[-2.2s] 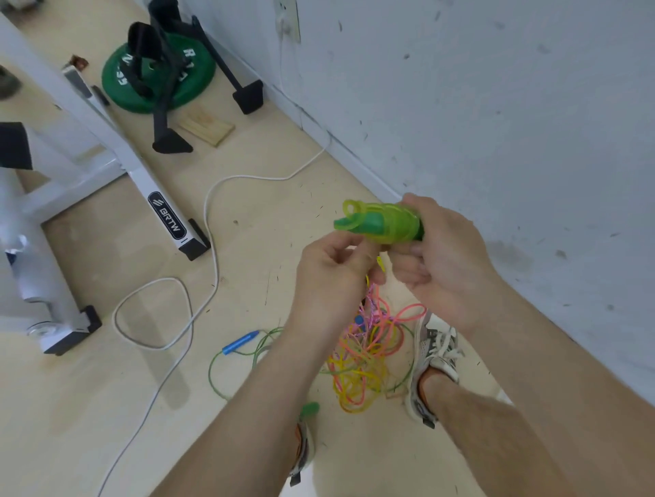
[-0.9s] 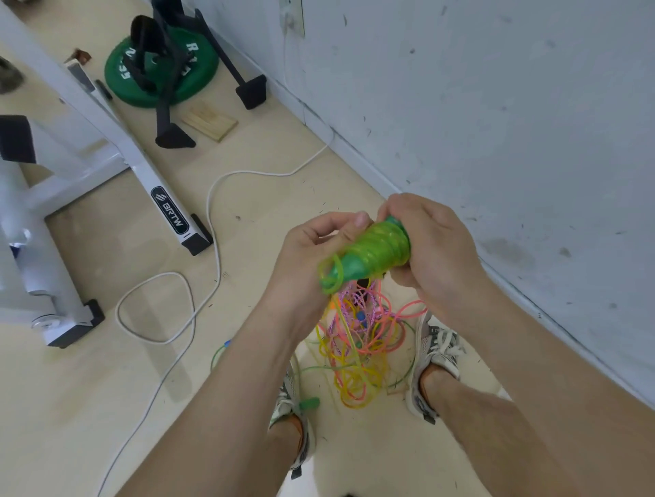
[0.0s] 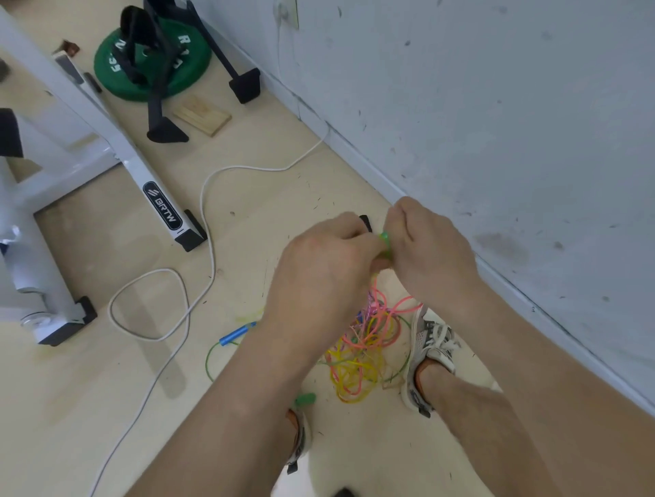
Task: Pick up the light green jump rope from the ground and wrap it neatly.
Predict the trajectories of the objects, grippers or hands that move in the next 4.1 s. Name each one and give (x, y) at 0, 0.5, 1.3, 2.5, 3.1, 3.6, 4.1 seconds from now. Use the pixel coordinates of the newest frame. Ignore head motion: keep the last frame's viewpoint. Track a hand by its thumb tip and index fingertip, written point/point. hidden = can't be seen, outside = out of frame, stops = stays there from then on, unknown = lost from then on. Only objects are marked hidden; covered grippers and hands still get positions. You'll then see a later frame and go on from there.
light green jump rope: (384, 244) (365, 300) (351, 231) (390, 213) (380, 270) (378, 237) (366, 243)
left hand: (384, 256)/(377, 261) (379, 272)/(375, 260) (342, 199)/(340, 210) (363, 222)/(367, 222) (345, 289)/(353, 288) (328, 261)/(343, 266) (301, 245)/(316, 260)
right hand: (395, 203)/(398, 229) (359, 233)/(375, 260) (341, 223)/(330, 234) (390, 192)/(374, 226) (386, 250)/(374, 256) (382, 225)/(385, 229) (374, 229)/(371, 236)

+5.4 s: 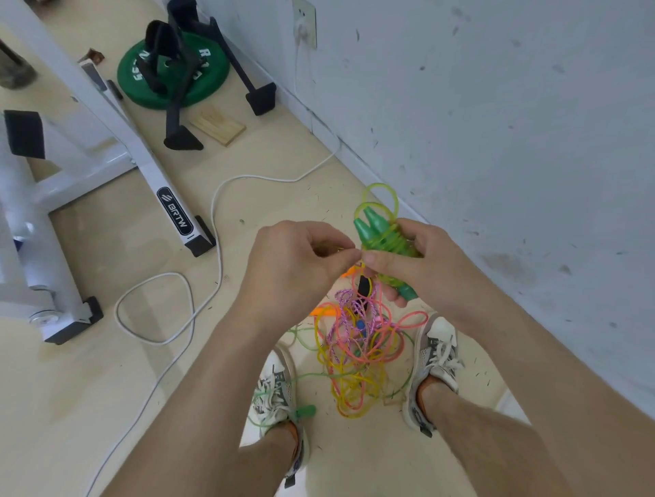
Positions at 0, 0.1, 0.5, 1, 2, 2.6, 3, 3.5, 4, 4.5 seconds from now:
light green jump rope: (386, 246) (387, 245) (386, 246) (383, 246) (382, 261) (383, 270) (386, 281) (405, 311) (421, 280) hidden
left hand: (356, 249)/(357, 250) (361, 238)/(362, 237) (348, 217)/(354, 209) (340, 218)/(335, 208) (351, 237)/(344, 223) (361, 244)/(371, 232) (375, 280)/(376, 281) (406, 284)/(377, 288) (395, 192)/(377, 216) unknown
right hand: (362, 254)/(365, 248) (363, 254)/(363, 249) (364, 250)/(357, 249) (361, 254)/(349, 243) (362, 273)/(344, 263) (359, 287)/(364, 281) (381, 302)/(390, 305) (372, 302)/(366, 305) (368, 284)/(377, 277) unknown

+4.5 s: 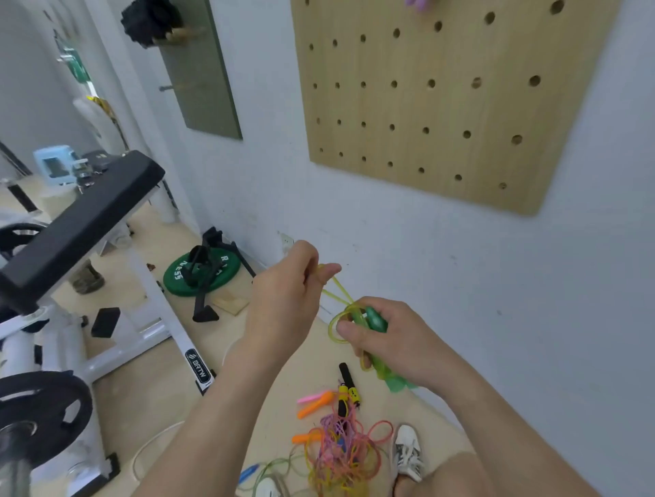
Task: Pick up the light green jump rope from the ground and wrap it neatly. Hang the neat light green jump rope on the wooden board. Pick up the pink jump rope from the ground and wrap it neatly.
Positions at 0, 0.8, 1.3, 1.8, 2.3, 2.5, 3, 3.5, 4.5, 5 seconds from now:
light green jump rope: (375, 340) (454, 259) (447, 120) outside outside outside outside outside hidden hidden
tangle of yellow and coral jump ropes: (343, 454) (343, 454) (343, 454) (343, 454) (343, 454) (343, 454) (343, 454) (343, 454) (343, 454) (340, 471)
left hand: (332, 262)/(308, 272) (436, 120)/(435, 140) (416, 28)/(389, 22) outside outside outside outside outside (308, 370)/(322, 368) (319, 486)/(308, 470)
right hand: (336, 322)/(344, 332) (453, 143)/(451, 172) (426, 45)/(420, 48) outside outside outside outside outside (340, 356)/(336, 356) (332, 458)/(364, 454)

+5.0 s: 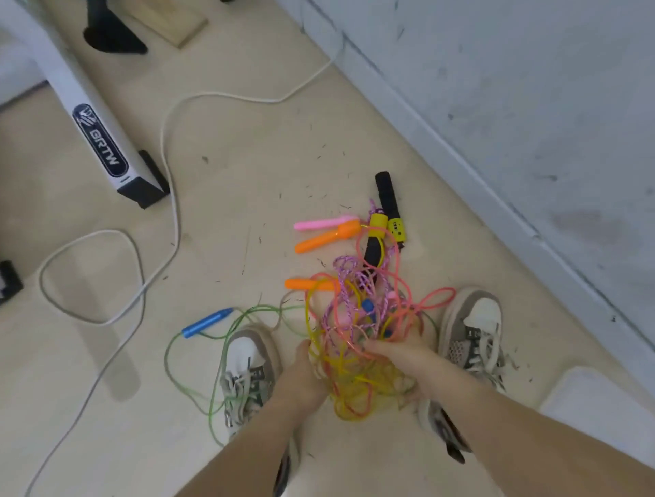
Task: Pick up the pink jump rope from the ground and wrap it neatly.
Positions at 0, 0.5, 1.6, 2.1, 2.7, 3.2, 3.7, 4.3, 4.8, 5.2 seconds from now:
pink jump rope with black and yellow handles: (375, 249) (363, 170) (405, 284) (368, 256) (372, 277) (383, 250) (354, 242) hidden (356, 155) (419, 138)
tangle of yellow and coral jump ropes: (360, 343) (360, 240) (361, 166) (313, 159) (275, 253) (229, 277) stops
jump rope with blue handles: (208, 323) (364, 160) (252, 326) (241, 329) (256, 322) (270, 315) stops
thin green jump rope with green handles: (220, 379) (397, 331) (249, 363) (187, 456) (200, 169) (288, 481) stops
left hand: (327, 379)/(310, 341) (340, 244)/(363, 202) unknown
right hand: (354, 344)/(401, 325) (376, 202)/(375, 204) (531, 1)/(489, 13) (364, 260)/(358, 85) (294, 253)/(291, 288) (451, 252)/(436, 217) (403, 290)/(405, 268) (507, 188)/outside (605, 188)/(635, 105) unknown

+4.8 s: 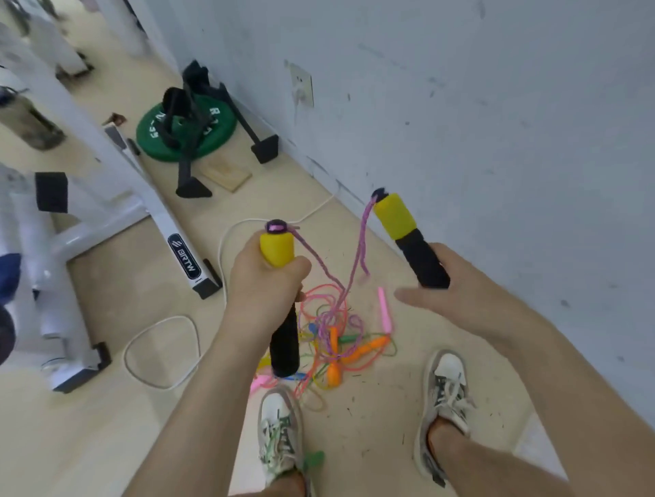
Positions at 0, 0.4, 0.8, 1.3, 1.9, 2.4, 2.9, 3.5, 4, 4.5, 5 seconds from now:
pink jump rope with black and yellow handles: (333, 282) (346, 279) (342, 339) (419, 334) (304, 399) (363, 320) (387, 305) (411, 261) (394, 254) outside hidden
tangle of yellow and coral jump ropes: (325, 348) (325, 348) (325, 348) (325, 348) (325, 348) (309, 333) (331, 343) (325, 337) (354, 383) outside hidden
jump rope with blue handles: (297, 376) (297, 376) (297, 376) (297, 376) (297, 376) (297, 376) (297, 376) (334, 278) (366, 329) (355, 360) outside
thin green jump rope with green handles: (312, 459) (312, 459) (312, 459) (312, 459) (352, 301) (289, 452) (289, 452) (312, 384) (314, 444) hidden hidden
left hand: (298, 263)/(294, 254) (329, 222)/(338, 228) (330, 240)/(338, 232) (439, 434)/(467, 448) (270, 252)/(278, 254) (277, 243)/(306, 270) (361, 277)/(369, 269) (289, 307)/(299, 306) (350, 326)/(361, 338) (421, 344)/(328, 451) outside/(421, 472)
right hand: (391, 289)/(404, 266) (333, 287)/(326, 286) (378, 372)/(347, 349) (380, 252)/(365, 262) (360, 463)/(322, 477) (370, 255)/(367, 284) (371, 277)/(380, 303) (425, 230)/(425, 267) (524, 252)/(468, 335) unknown

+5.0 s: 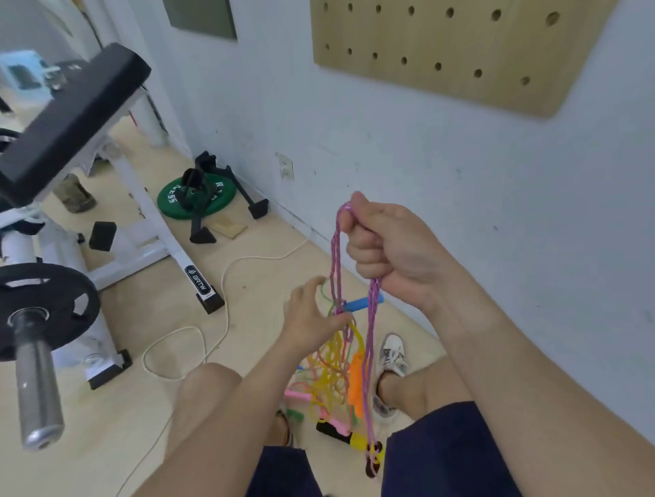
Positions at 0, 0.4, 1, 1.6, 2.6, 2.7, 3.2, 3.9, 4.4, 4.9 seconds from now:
pink jump rope with black and yellow handles: (372, 307) (419, 272) (368, 320) (377, 289) (379, 311) (378, 306) (399, 303) (397, 304) (413, 294) (396, 321)
tangle of yellow and coral jump ropes: (333, 371) (331, 353) (320, 349) (332, 349) (342, 367) (350, 364) (339, 366) (334, 375) (322, 362) (337, 372)
jump rope with blue handles: (362, 303) (358, 304) (333, 310) (344, 296) (346, 306) (342, 303) (267, 278) (290, 353) stops
thin green jump rope with green handles: (327, 297) (327, 279) (325, 369) (330, 281) (353, 276) (352, 284) (383, 306) (301, 251) (303, 291) (368, 314)
left hand: (353, 315)/(333, 289) (313, 284)/(319, 288) (332, 296)/(323, 294) (311, 328)/(317, 313) (359, 315)/(343, 290) (348, 306)/(346, 305) (274, 262)/(282, 287) (273, 249)/(268, 256) (170, 263)/(180, 255) (356, 285)/(361, 279)
right hand: (348, 196)/(345, 229) (402, 245)/(384, 272) (342, 269)/(359, 293) (370, 227)/(368, 261) (368, 282)/(356, 288) (378, 280)/(360, 279) (391, 265)/(376, 270) (379, 267)/(361, 269) (392, 250)/(395, 273) (358, 255)/(349, 266)

